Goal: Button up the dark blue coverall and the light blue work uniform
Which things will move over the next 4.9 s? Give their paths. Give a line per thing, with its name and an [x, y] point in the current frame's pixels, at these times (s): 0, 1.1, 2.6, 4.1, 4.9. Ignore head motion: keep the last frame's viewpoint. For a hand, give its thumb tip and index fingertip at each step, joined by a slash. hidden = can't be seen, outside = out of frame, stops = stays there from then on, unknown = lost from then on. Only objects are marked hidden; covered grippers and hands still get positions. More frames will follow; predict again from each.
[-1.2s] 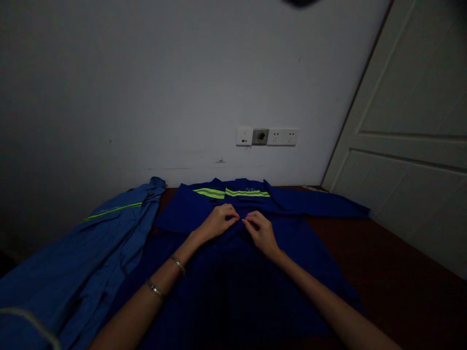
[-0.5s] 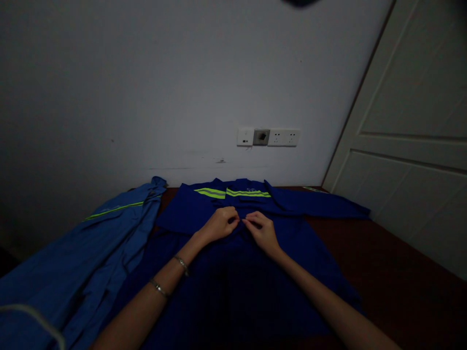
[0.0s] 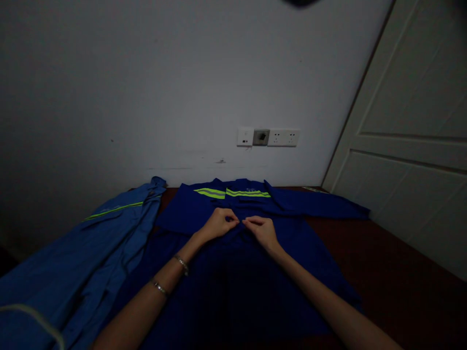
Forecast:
dark blue coverall with reflective stripes: [233, 255] [234, 255] [231, 245] [243, 232] [240, 243]
left hand: [236, 222]/[239, 224] [236, 223]/[238, 225] [213, 207]/[214, 212] [233, 159]/[236, 144] [204, 152]/[209, 151]
right hand: [243, 221]/[243, 222] [244, 222]/[246, 221] [250, 206]/[250, 204] [274, 112]/[262, 119] [260, 151]/[255, 153]

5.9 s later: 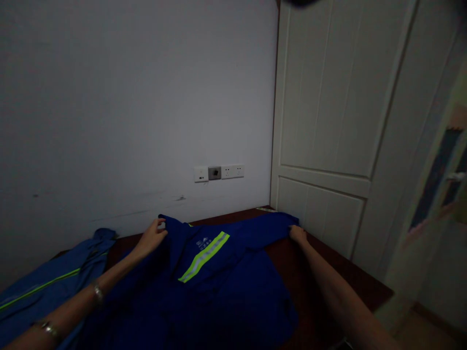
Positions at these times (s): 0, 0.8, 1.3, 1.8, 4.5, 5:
dark blue coverall with reflective stripes: [204, 289] [199, 304] [199, 312] [195, 313] [69, 261] outside
left hand: [167, 230]/[167, 221] [199, 264]/[201, 256] [198, 279]/[199, 281] [213, 256]/[210, 262] [68, 102]/[45, 91] [124, 199]/[97, 185]
right hand: [293, 231]/[289, 229] [249, 305]/[231, 307] [229, 258]/[228, 250] [213, 263]/[212, 251] unknown

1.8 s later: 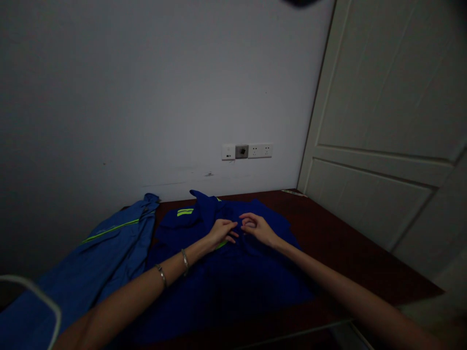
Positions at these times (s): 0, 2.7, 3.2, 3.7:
dark blue coverall with reflective stripes: [226, 262] [137, 211] [144, 274] [160, 281]
left hand: [241, 223]/[238, 228] [120, 76]/[102, 67] [165, 169]/[144, 156] [186, 183]/[178, 179]

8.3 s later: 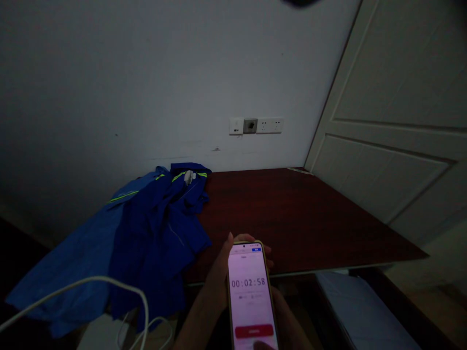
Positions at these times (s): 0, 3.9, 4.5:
dark blue coverall with reflective stripes: [162, 238] [180, 209] [179, 200]
right hand: [259, 341]/[251, 283] [198, 170]/[202, 165] [197, 133]/[198, 131]

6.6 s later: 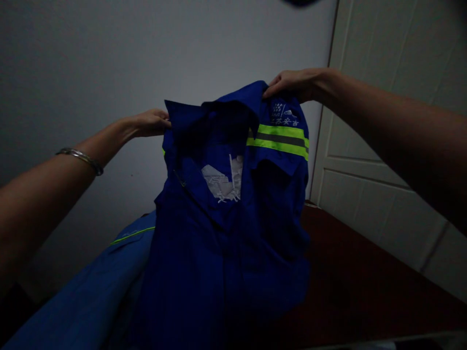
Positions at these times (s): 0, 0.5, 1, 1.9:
dark blue coverall with reflective stripes: [226, 228] [226, 207] [226, 191] [212, 201]

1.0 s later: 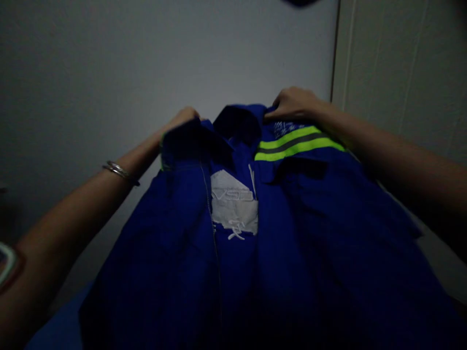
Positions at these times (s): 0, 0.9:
dark blue coverall with reflective stripes: [252, 253] [237, 277]
left hand: [204, 124]/[199, 127] [215, 195]/[212, 191]
right hand: [265, 111]/[284, 110] [247, 194]/[250, 186]

